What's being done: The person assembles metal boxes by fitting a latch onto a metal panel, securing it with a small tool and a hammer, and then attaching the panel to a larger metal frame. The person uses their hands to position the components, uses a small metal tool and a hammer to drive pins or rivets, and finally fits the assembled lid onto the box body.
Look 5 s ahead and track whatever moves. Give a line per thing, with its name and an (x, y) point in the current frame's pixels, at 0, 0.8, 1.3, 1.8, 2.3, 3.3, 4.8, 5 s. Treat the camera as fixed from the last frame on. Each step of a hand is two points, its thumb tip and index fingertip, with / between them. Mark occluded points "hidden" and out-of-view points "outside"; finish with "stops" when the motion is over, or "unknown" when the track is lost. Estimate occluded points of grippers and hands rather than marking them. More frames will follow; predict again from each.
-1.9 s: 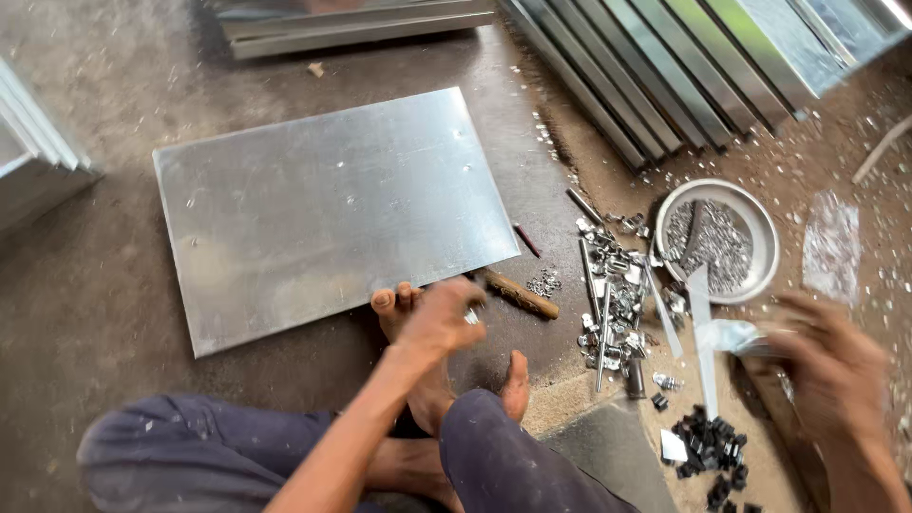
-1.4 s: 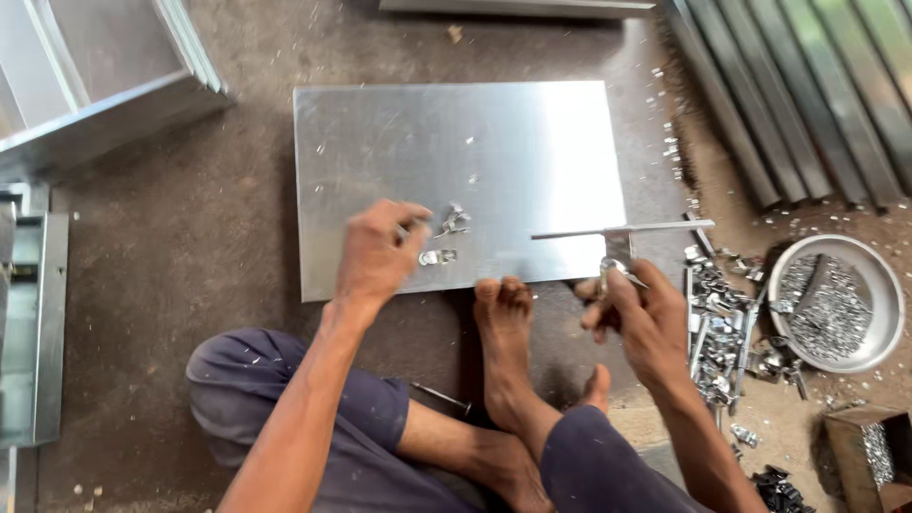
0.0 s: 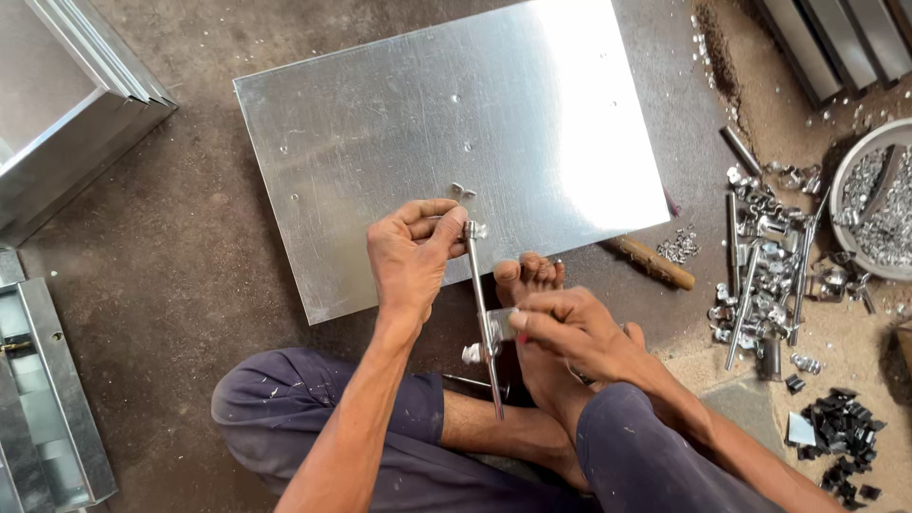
latch bolt rod with hasp: (489, 323) (512, 206) (477, 233) (473, 231) (481, 240) (473, 234) stops
dark red marker pen: (671, 204) (671, 204) (671, 204) (671, 204) (671, 204) (508, 256) (485, 168) (480, 173)
small metal guide bracket: (476, 229) (536, 175) (468, 200) (464, 198) (467, 181) (458, 180) (454, 180) (451, 183)
small metal guide bracket: (475, 353) (496, 219) (480, 254) (476, 249) (480, 258) (470, 255) stops
left hand: (457, 209)/(457, 203) (506, 272)/(518, 266) (465, 270)/(462, 250) (456, 221)/(447, 214) (472, 191)/(440, 156) (479, 250)/(454, 161) stops
right hand: (520, 318)/(526, 344) (545, 230)/(520, 221) (515, 255)/(498, 221) (525, 241)/(491, 213) (569, 220)/(569, 192) (501, 268)/(498, 245) (477, 176)/(478, 164) (475, 183)/(475, 169)

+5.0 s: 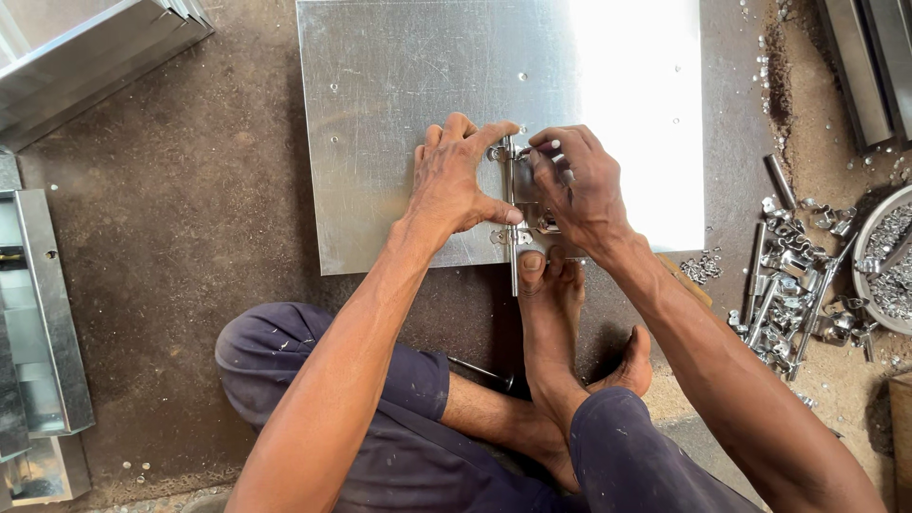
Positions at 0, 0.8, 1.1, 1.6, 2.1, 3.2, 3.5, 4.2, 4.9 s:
sheet metal lid panel: (502, 125) (502, 125) (502, 125) (502, 125) (502, 125) (502, 125) (502, 125) (536, 117) (531, 147)
latch bolt rod with hasp: (514, 214) (514, 215) (518, 210) (498, 210) (517, 207) (513, 214) (256, 175) (270, 203) (270, 203)
wooden-handled hammer: (685, 284) (685, 284) (685, 284) (685, 284) (685, 284) (685, 284) (685, 284) (685, 284) (678, 304)
dark red marker pen: (542, 147) (576, 169) (597, 217) (563, 229) (584, 232) (600, 269) hidden hidden (579, 271)
small metal guide bracket: (507, 152) (508, 150) (515, 145) (511, 142) (511, 142) (527, 150) (236, 117) (271, 153) (271, 153)
small metal guide bracket: (510, 237) (510, 235) (514, 232) (284, 218) stops
small metal latch keeper: (562, 215) (562, 215) (562, 215) (562, 215) (566, 206) (565, 220) (556, 220) (630, 291) (630, 291)
left hand: (517, 230)/(516, 131) (520, 228)/(513, 118) (526, 217)/(508, 135) (461, 194)/(463, 186) (553, 233)/(557, 205) (522, 200)/(521, 138) (252, 155)/(236, 133) (385, 211)/(409, 224) (454, 368)/(469, 351)
right hand: (537, 157)/(539, 142) (561, 164)/(560, 152) (610, 217)/(590, 220) (554, 242)/(555, 224) (578, 245)/(584, 218) (606, 288)/(618, 271) (568, 241)/(581, 226) (748, 209)/(735, 244) (654, 288)/(679, 276)

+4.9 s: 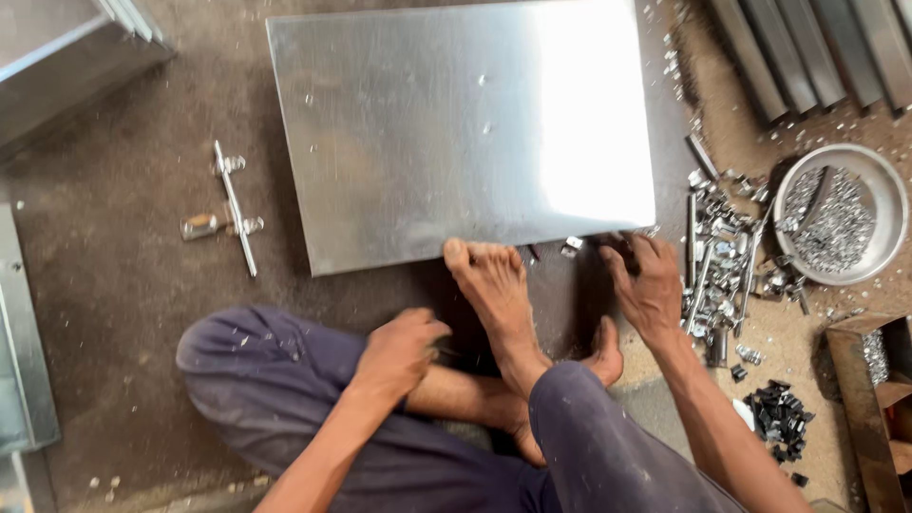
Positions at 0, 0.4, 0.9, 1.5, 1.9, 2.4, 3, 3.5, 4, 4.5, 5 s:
wooden-handled hammer: (618, 251) (615, 261) (606, 289) (586, 257) (603, 253) (613, 258) (616, 260) (608, 270) (635, 261) (649, 251) (655, 258)
steel punch with round head: (439, 346) (400, 256) (476, 202) (472, 198) (481, 206) (484, 209) (503, 198) (500, 203) (542, 179) (535, 174) (545, 198)
left hand: (431, 350)/(442, 331) (403, 272)/(400, 261) (475, 211)/(478, 192) (477, 211)/(481, 195) (472, 216)/(480, 195) (481, 215)/(479, 211) (503, 213)/(502, 199) (504, 214)/(509, 205) (544, 190)/(542, 178) (540, 193)/(540, 179) (538, 209)/(542, 196)
right hand: (603, 251)/(624, 238) (644, 295)/(654, 280) (651, 362)/(640, 344) (630, 332)/(615, 307) (643, 334)/(635, 296) (642, 337)/(632, 311) (647, 336)/(639, 308) (637, 335)/(632, 306) (655, 336)/(647, 319) (658, 326)/(643, 310) (671, 341)/(657, 327)

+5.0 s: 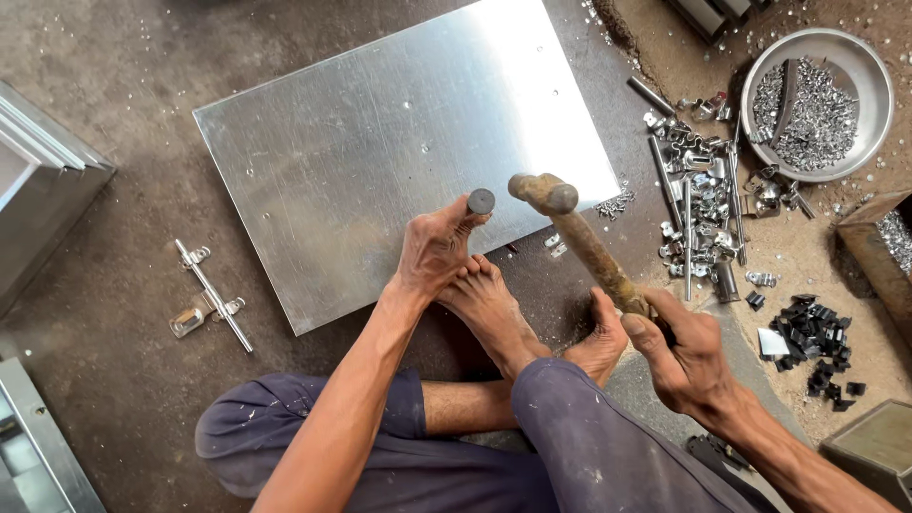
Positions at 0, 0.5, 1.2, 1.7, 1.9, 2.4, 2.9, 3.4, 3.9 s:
wooden-handled hammer: (587, 248) (555, 256) (563, 155) (483, 206) (497, 191) (484, 189) (499, 184) (594, 311) (522, 192)
steel punch with round head: (480, 204) (478, 203) (166, 300) (376, 181) (375, 178) (338, 171) (404, 151) (335, 253) (406, 159)
left hand: (478, 216)/(477, 203) (478, 212)/(476, 201) (206, 291)/(202, 278) (384, 196)/(378, 181) (384, 194)/(377, 176) (361, 169)/(363, 159) (410, 171)/(406, 162) (353, 260)/(356, 257) (407, 169)/(402, 168)
right hand: (637, 320)/(625, 304) (616, 321)/(606, 308) (593, 215)/(603, 217) (532, 268)/(533, 243) (535, 266)/(532, 236) (530, 257)/(530, 242) (542, 250)/(542, 231) (630, 343)/(632, 315) (565, 273)/(565, 258)

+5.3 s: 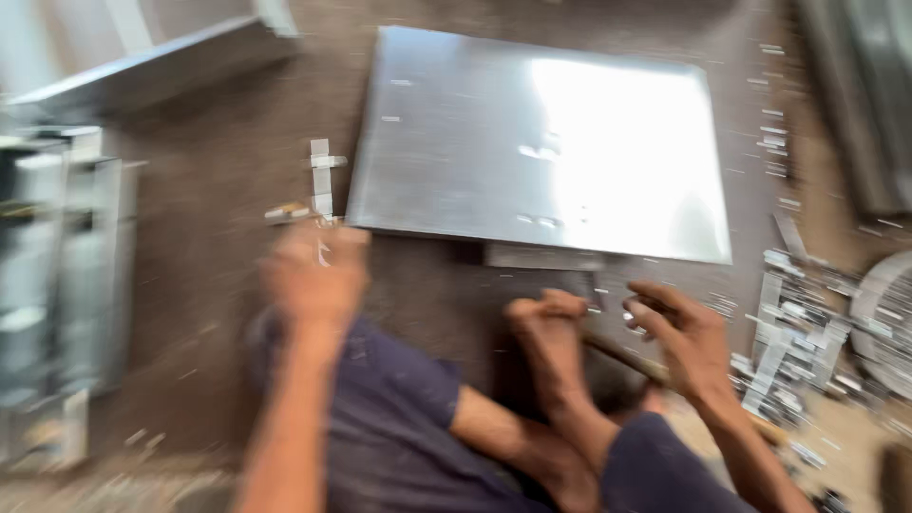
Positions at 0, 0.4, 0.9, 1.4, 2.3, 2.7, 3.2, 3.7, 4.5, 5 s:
sheet metal lid panel: (539, 147) (539, 147) (539, 147) (539, 147) (539, 147) (539, 147) (539, 147) (539, 147) (539, 147) (532, 124)
latch bolt rod with hasp: (319, 208) (319, 208) (296, 197) (286, 198) stops
small metal guide bracket: hidden hidden (306, 207) (440, 263) (537, 287) (505, 278) (482, 296) (497, 304) (546, 214) (536, 207)
left hand: (346, 230)/(334, 240) (328, 233)/(282, 187) (288, 221)/(257, 192) (440, 286)/(436, 278) (525, 307)/(526, 288) (498, 300)/(497, 286) (474, 318)/(473, 303) (487, 322)/(490, 306) (537, 207)/(535, 202) (524, 219)/(528, 219)
right hand: (641, 315)/(636, 295) (712, 271)/(722, 264) (696, 288)/(698, 283) (608, 280)/(607, 283) (566, 283)/(556, 275) (553, 291)/(545, 280) (527, 304)/(519, 290) (517, 311)/(514, 299) (565, 218)/(564, 212) (547, 220)/(542, 178)

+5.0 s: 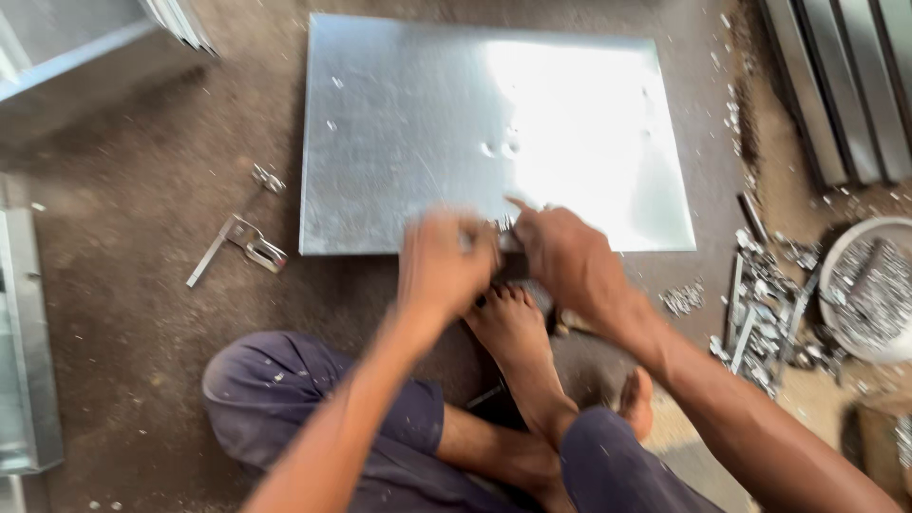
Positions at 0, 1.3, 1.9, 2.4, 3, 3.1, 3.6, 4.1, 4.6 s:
sheet metal lid panel: (492, 143) (506, 159) (482, 93) (449, 150) (457, 127) (455, 130) (446, 128) (450, 132) (441, 127)
wooden-handled hammer: (584, 326) (584, 326) (584, 326) (584, 326) (609, 347) (605, 350) (562, 284) (553, 263) (808, 359)
rectangular iron anvil block: (514, 270) (514, 270) (504, 179) hidden hidden hidden (510, 245) stops
left hand: (493, 238)/(497, 237) (512, 225)/(512, 231) (476, 133)/(467, 137) (479, 267)/(482, 260) (479, 259)/(472, 244) (479, 255)/(469, 238) (481, 245)/(471, 235) (480, 249)/(454, 223) (474, 250)/(452, 233)
right hand: (517, 236)/(508, 193) (578, 278)/(553, 277) (470, 190)/(514, 184) (571, 256)/(576, 248) (643, 372)/(650, 343) (639, 376)/(646, 341) (598, 332)/(592, 347) (588, 310)/(605, 343) (586, 316)/(589, 336)

